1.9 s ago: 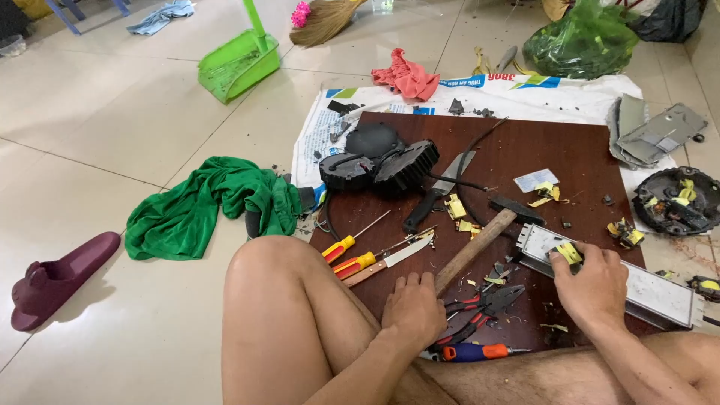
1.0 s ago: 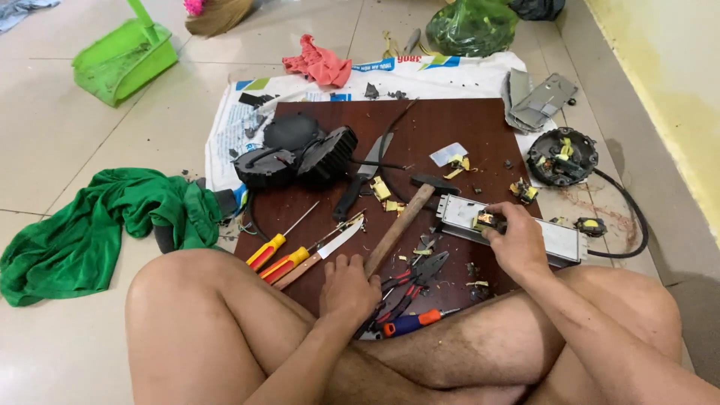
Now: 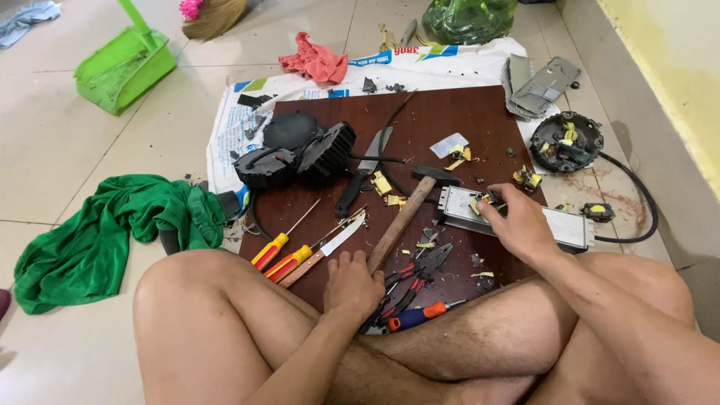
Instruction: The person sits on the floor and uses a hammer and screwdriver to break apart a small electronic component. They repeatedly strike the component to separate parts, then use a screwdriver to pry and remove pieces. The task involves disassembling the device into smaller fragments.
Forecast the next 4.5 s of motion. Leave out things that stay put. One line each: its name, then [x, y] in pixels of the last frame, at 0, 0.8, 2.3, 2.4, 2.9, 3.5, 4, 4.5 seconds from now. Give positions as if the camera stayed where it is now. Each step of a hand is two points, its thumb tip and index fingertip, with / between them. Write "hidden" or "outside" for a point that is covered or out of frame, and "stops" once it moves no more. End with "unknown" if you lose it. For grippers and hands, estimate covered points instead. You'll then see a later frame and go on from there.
wooden-handled hammer: [399, 223] [393, 228] [398, 222] [397, 222] [397, 221] [408, 212] [401, 232] [481, 178]
blue and orange screwdriver: [421, 316] [409, 324] [531, 172] [532, 172] [524, 169] [510, 175] [511, 170] [505, 171]
left hand: [379, 274]/[364, 265] [388, 260]/[387, 287] [396, 267]/[392, 292] [395, 266]/[391, 291] [394, 267]/[390, 291] [423, 243]/[402, 241] [412, 268]/[399, 266] [456, 240]/[431, 246]
right hand: [479, 203]/[492, 191] [412, 326]/[425, 307] [502, 179]/[512, 186] [503, 180]/[515, 185] [495, 193]/[517, 177] [486, 200]/[502, 188] [487, 194]/[502, 183] [492, 198]/[498, 176]

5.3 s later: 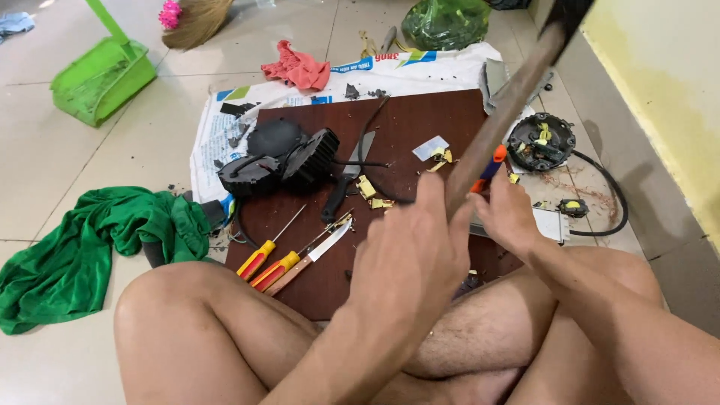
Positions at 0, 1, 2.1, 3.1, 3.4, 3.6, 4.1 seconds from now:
wooden-handled hammer: [486, 141] [434, 172] [442, 185] [491, 160] [489, 150] [476, 173] [485, 137]
left hand: [466, 208]/[435, 211] [431, 232]/[412, 243] [437, 244]/[419, 256] [466, 222]/[434, 224] [464, 215]/[436, 211] [446, 238]/[422, 238] [464, 215]/[438, 216]
right hand: [478, 199]/[491, 175] [480, 173]/[483, 179] [480, 176]/[486, 187] [478, 191]/[489, 190] [473, 186]/[490, 188] [480, 190]/[491, 179] [477, 193]/[486, 179]

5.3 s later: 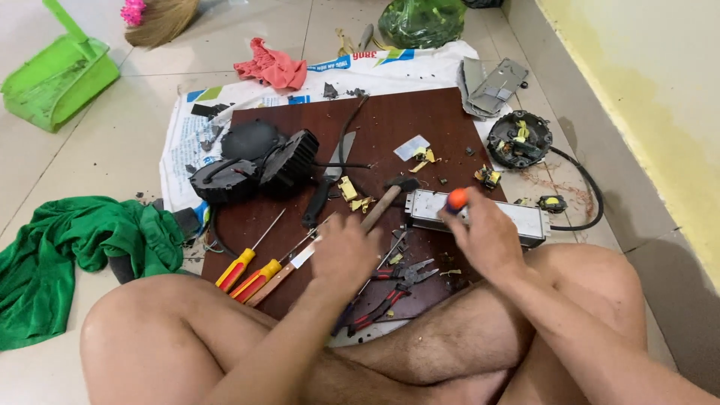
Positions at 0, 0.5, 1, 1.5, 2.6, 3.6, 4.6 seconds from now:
wooden-handled hammer: [364, 227] [351, 243] stops
blue and orange screwdriver: [454, 204] [413, 263] [423, 250] [422, 253] [452, 267] stops
small yellow-taped transformer: hidden [472, 215] [452, 226] [455, 226] [462, 232] [468, 228] [453, 233]
left hand: [378, 232]/[356, 230] [416, 250]/[416, 260] [426, 242]/[422, 248] [422, 246]/[424, 253] [466, 231]/[460, 236] [446, 229]/[459, 239] [452, 238]/[452, 244]
right hand: [443, 217]/[458, 204] [449, 220]/[469, 205] [441, 221]/[460, 234] [466, 202]/[456, 236] [475, 210]/[465, 231] [484, 203]/[475, 224] [450, 207]/[468, 240]

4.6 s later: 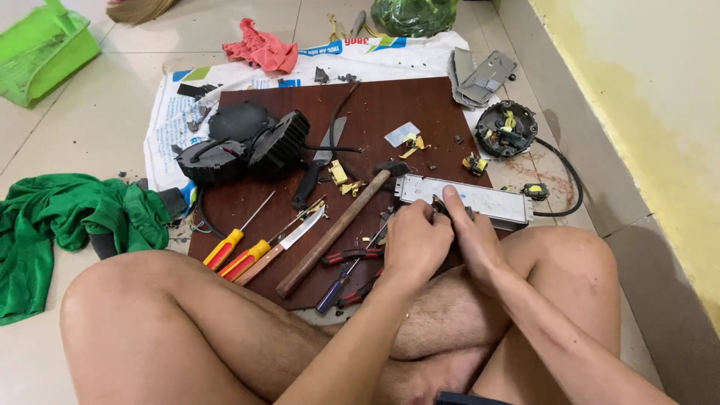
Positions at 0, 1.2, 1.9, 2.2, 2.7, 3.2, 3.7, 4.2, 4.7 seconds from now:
small yellow-taped transformer: [442, 208] [462, 208] [446, 222] [463, 218] [446, 211] [427, 222] [437, 222] [441, 212] [426, 201]
left hand: [440, 220]/[439, 226] [441, 204]/[440, 211] [413, 226]/[417, 223] [362, 226]/[364, 218] [458, 228]/[437, 212] [433, 229]/[422, 215] [440, 224]/[417, 215] [430, 210]/[431, 209] [414, 205]/[422, 207]
right hand: [438, 190]/[454, 225] [499, 173]/[453, 210] [450, 197]/[444, 213] [476, 195]/[459, 204] [467, 190]/[447, 206] [436, 213]/[442, 224] [448, 207]/[447, 220] [475, 195]/[477, 214] [477, 187]/[472, 200]

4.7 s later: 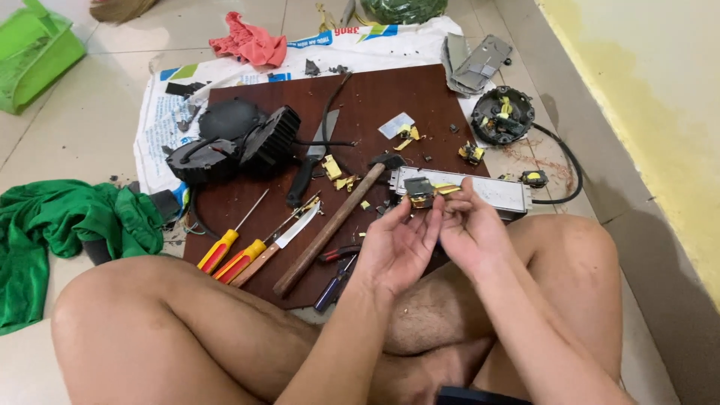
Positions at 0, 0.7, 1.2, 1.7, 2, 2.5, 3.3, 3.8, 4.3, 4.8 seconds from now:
small yellow-taped transformer: [420, 192] [407, 223] [416, 215] [386, 222] [389, 207] [399, 223] [405, 219] [396, 214] [372, 219] [409, 208]
left hand: [407, 198]/[415, 199] [411, 202]/[409, 213] [410, 195]/[409, 212] [384, 203]/[384, 219] [396, 200]/[388, 203] [401, 203]/[395, 222] [398, 191]/[416, 231] [391, 191]/[400, 224] [375, 209]/[378, 218] [414, 232]/[400, 192]
right hand: [471, 176]/[466, 189] [412, 205]/[431, 230] [433, 203]/[449, 227] [445, 163]/[450, 179] [426, 170]/[429, 176] [413, 226]/[418, 249] [440, 196]/[453, 207] [411, 212]/[413, 208] [489, 158]/[488, 160] [419, 202]/[417, 205]

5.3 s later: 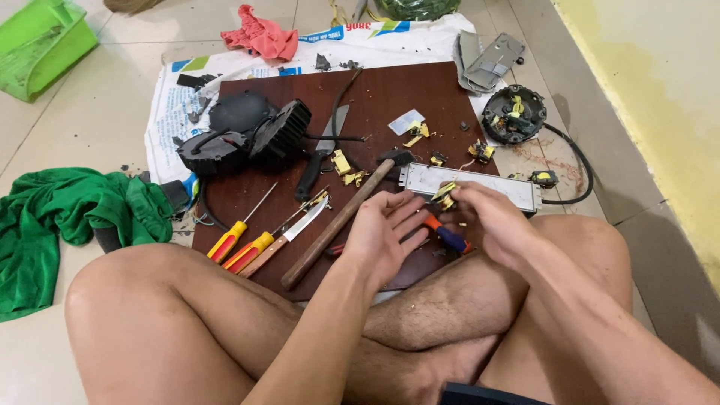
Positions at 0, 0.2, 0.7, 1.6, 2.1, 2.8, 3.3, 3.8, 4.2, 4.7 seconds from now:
wooden-handled hammer: [344, 217] [344, 217] [344, 217] [353, 204] [356, 215] stops
blue and orange screwdriver: [443, 232] [443, 232] [443, 232] [443, 232] [468, 174] [508, 112] [478, 132] [481, 137] [473, 129] [475, 133]
small yellow-taped transformer: [444, 196] [464, 181] [475, 183] [455, 180] stops
left hand: [401, 196]/[411, 192] [416, 211]/[413, 208] [468, 197]/[463, 179] [361, 221]/[342, 209] [356, 235]/[346, 228] stops
right hand: [454, 192]/[453, 186] [477, 172]/[465, 185] [482, 179]/[462, 192] [449, 204]/[455, 202] [456, 191]/[463, 174] [507, 107]/[512, 104] [463, 156]/[489, 132] [466, 158]/[470, 149] [452, 164]/[466, 153] [450, 158]/[473, 149]

